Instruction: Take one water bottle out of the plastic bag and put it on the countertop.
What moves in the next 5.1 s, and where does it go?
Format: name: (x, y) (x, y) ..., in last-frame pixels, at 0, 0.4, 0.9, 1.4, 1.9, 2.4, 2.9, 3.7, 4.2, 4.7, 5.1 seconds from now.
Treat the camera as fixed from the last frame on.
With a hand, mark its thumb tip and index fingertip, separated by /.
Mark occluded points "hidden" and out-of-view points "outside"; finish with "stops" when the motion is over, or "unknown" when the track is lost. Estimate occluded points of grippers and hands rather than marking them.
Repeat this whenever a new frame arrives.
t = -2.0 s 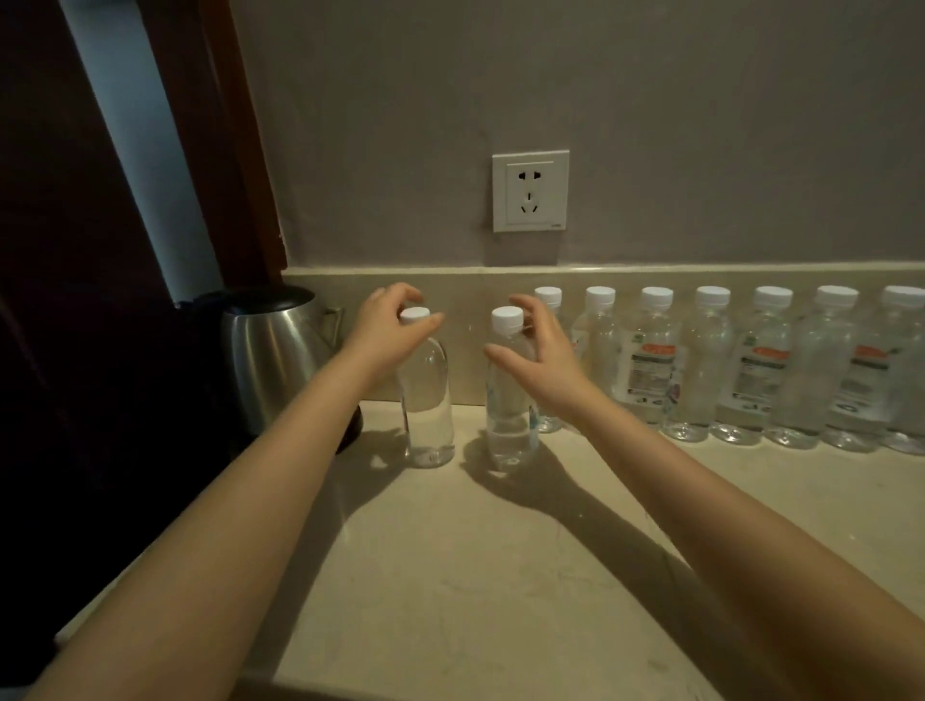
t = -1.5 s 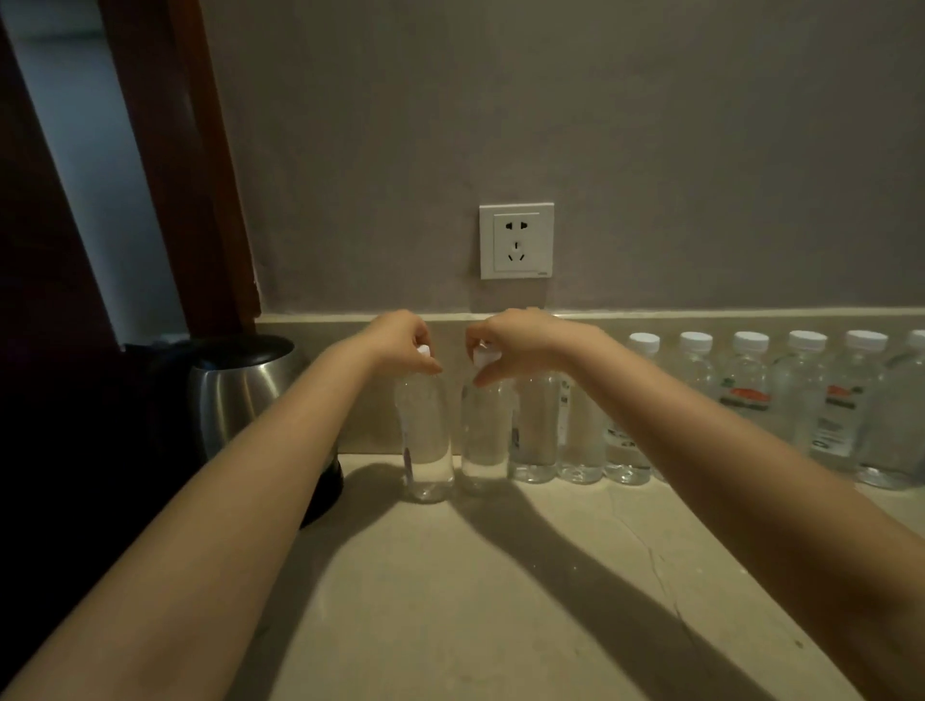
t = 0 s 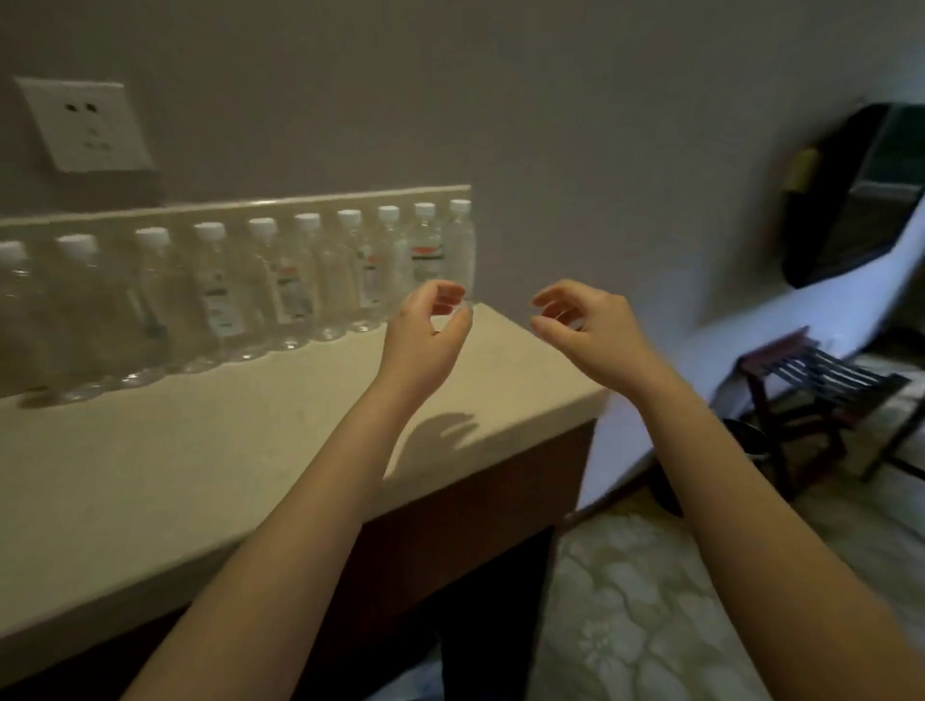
left hand: (466, 305)/(467, 291) (819, 355)/(809, 343) outside outside outside outside outside outside outside outside outside
right hand: (531, 316)/(530, 305) (892, 374)/(883, 366) outside outside outside outside outside outside outside outside outside

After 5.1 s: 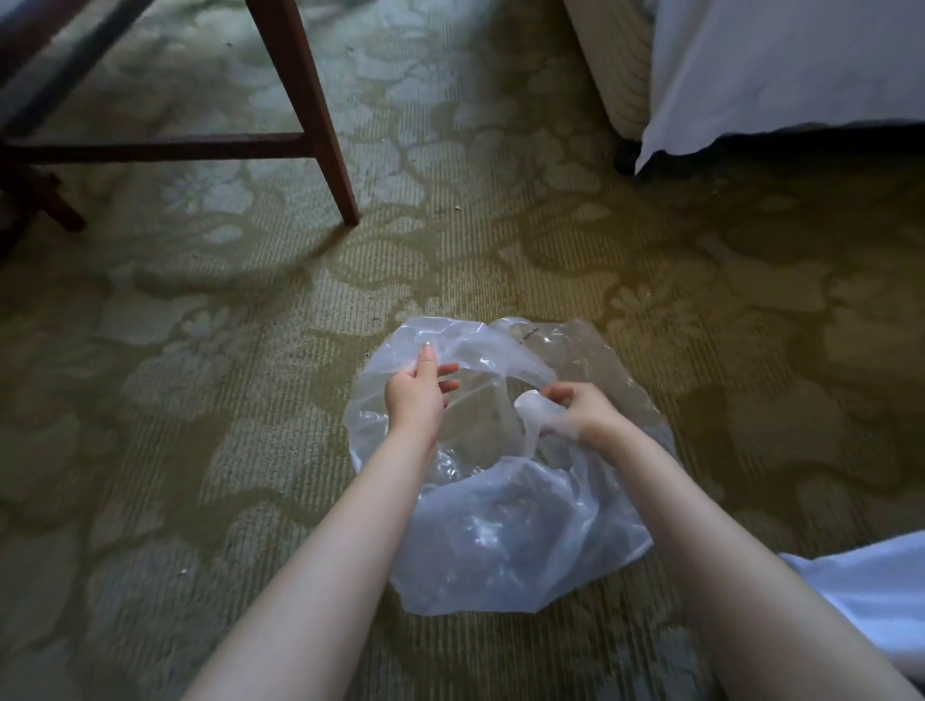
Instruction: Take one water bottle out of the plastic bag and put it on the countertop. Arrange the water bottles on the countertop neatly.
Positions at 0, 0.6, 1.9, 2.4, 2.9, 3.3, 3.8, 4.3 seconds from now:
clear water bottle with white cap: (549, 431) (388, 376) hidden hidden hidden hidden hidden hidden
clear plastic bag: (506, 470) (437, 486) hidden hidden hidden hidden hidden hidden
left hand: (422, 345)/(453, 366) (324, 344)/(361, 383) unknown
right hand: (525, 431)/(531, 418) (366, 346)/(379, 302) unknown

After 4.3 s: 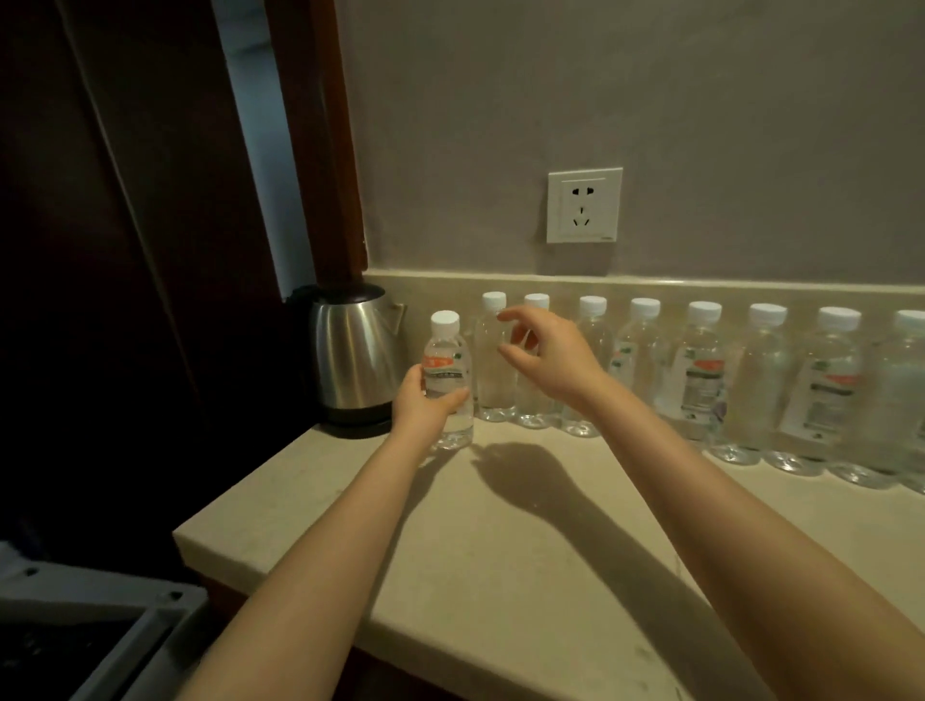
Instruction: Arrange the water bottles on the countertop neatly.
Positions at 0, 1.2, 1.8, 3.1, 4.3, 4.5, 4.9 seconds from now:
clear water bottle with white cap: (448, 382) (460, 352) (449, 353) stops
left hand: (469, 391)/(443, 368) (464, 391)/(449, 385) (451, 311)/(466, 295) (445, 311)/(454, 292) (461, 313)/(463, 298) (457, 313)/(462, 296) (459, 307)/(464, 281)
right hand: (500, 345)/(499, 319) (488, 313)/(492, 288) (493, 308)/(490, 292) (472, 304)/(485, 292) (483, 310)/(509, 294) (484, 320)/(498, 290) (480, 307)/(495, 275)

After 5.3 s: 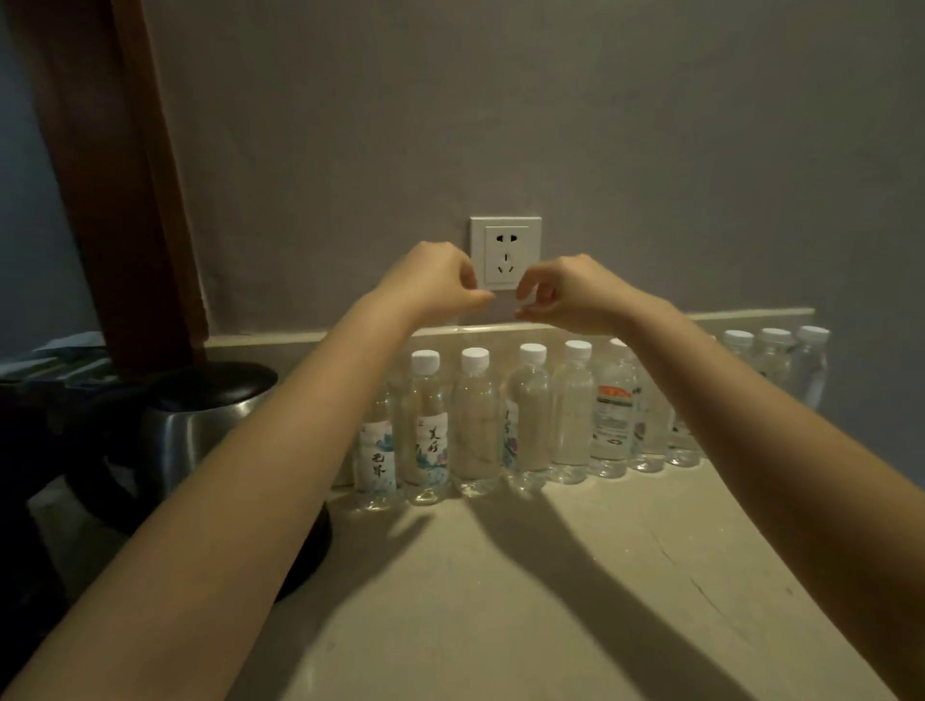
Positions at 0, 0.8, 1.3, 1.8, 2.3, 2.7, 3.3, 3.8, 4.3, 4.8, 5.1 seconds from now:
clear water bottle with white cap: (476, 423) (485, 423) (489, 424) (485, 424) (507, 432) stops
clear water bottle with white cap: (529, 418) (547, 415) (540, 417) (536, 417) (555, 405) stops
clear water bottle with white cap: (613, 415) (613, 415) (613, 415) (613, 415) (613, 415) (613, 415) (688, 398) (673, 399) (666, 401) (659, 404) (652, 405)
left hand: (493, 295)/(474, 298) (498, 367)/(473, 357) (496, 366)/(485, 354) (481, 369)/(467, 361) (502, 335)/(483, 319) (609, 296)/(591, 294) (584, 361)/(578, 352) (582, 362)/(562, 357) (580, 361)/(571, 344) (586, 359)/(557, 354) (576, 368)/(557, 353)
right hand: (514, 315)/(517, 302) (515, 364)/(539, 344) (522, 367)/(512, 345) (520, 368)/(501, 349) (526, 349)/(514, 322) (623, 310)/(621, 300) (628, 352)/(600, 335) (612, 359)/(600, 346) (622, 358)/(592, 340) (609, 354)/(605, 341) (613, 364)/(587, 340)

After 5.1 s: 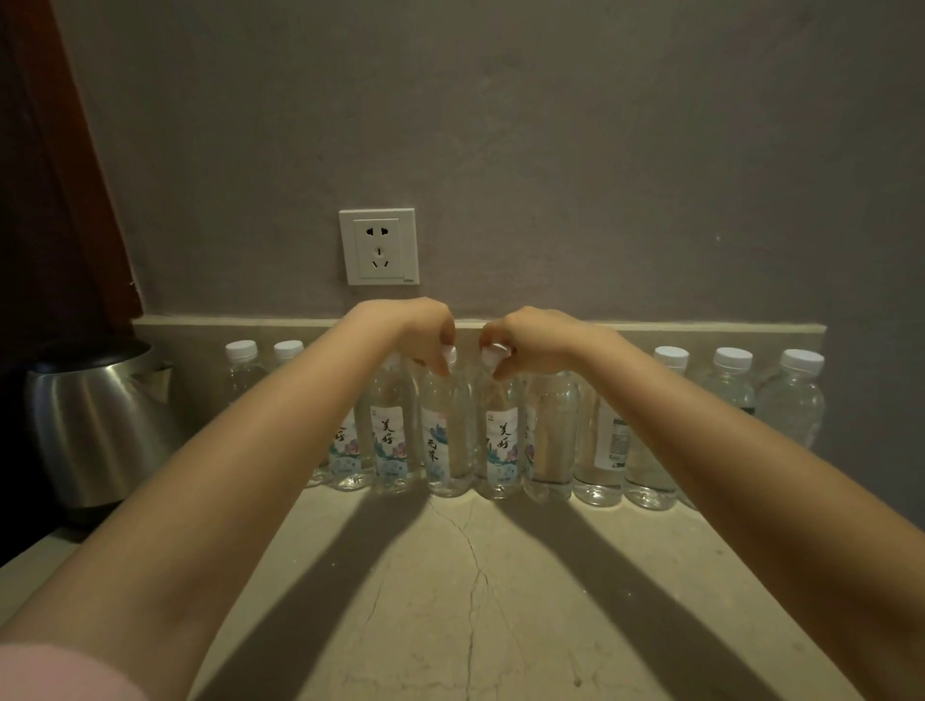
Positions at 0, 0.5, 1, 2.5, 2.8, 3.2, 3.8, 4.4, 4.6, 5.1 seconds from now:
clear water bottle with white cap: (448, 423) (442, 423) (441, 423) (506, 453) stops
clear water bottle with white cap: (499, 425) (492, 424) (491, 425) (522, 430) stops
clear water bottle with white cap: (551, 431) (551, 431) (551, 431) (543, 428) (539, 427) (538, 426) (539, 425) (540, 426) (544, 460) (544, 460)
clear water bottle with white cap: (655, 457) (655, 457) (655, 457) (655, 457) (655, 457) (655, 457) (655, 457) (655, 457) (655, 457) (658, 427)
clear water bottle with white cap: (728, 386) (728, 386) (728, 386) (728, 386) (728, 386) (728, 386) (728, 386) (728, 386) (728, 386) (753, 431)
left hand: (446, 373)/(442, 356) (447, 368)/(428, 362) (448, 366)/(416, 357) (559, 363)/(533, 359) (548, 374)/(541, 347) (543, 370)/(536, 359) (550, 368)/(536, 358) (561, 367)/(536, 355) (604, 292)/(584, 270) (701, 355)/(660, 345)
right hand: (493, 373)/(479, 344) (482, 370)/(474, 344) (481, 364)/(483, 332) (609, 367)/(585, 349) (584, 368)/(600, 351) (588, 371)/(595, 349) (583, 378)/(578, 349) (590, 372)/(578, 338) (636, 312)/(630, 293) (735, 358)/(716, 338)

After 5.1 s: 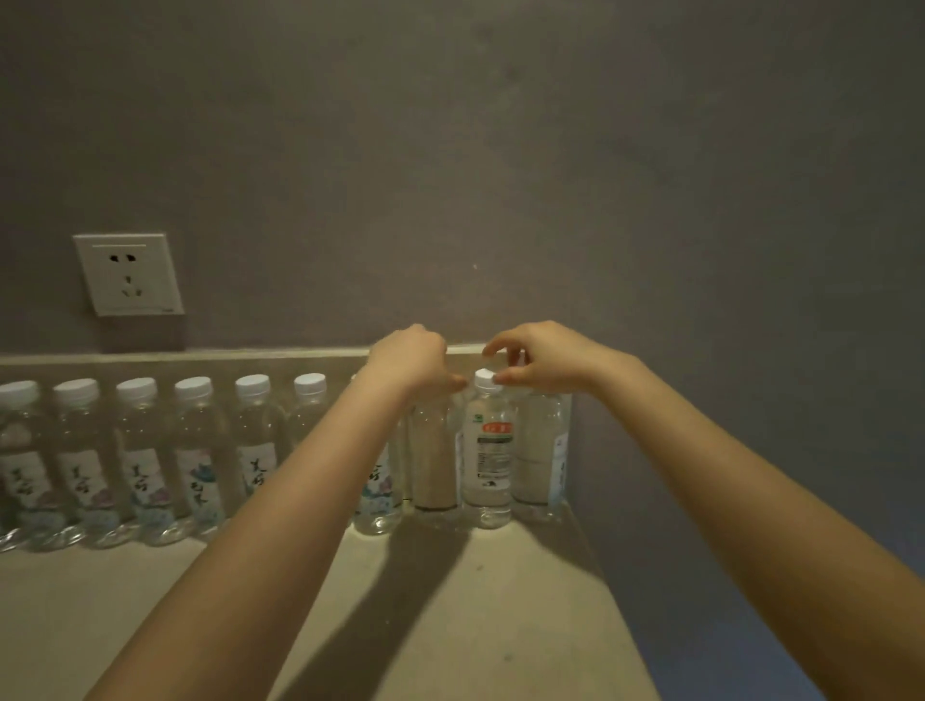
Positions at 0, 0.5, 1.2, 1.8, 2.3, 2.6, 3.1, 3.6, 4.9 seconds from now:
left hand: (466, 376)/(436, 368) (447, 401)/(423, 384) (435, 394)/(414, 382) (436, 390)/(416, 383) (433, 390)/(419, 382) (480, 338)/(467, 322) (479, 387)/(463, 387) (481, 385)/(466, 385) (481, 381)/(472, 386)
right hand: (487, 379)/(482, 359) (478, 386)/(466, 375) (473, 397)/(466, 379) (471, 398)/(467, 377) (466, 392)/(482, 384) (510, 348)/(504, 325) (546, 389)/(526, 367) (520, 397)/(528, 373) (518, 466)/(537, 386)

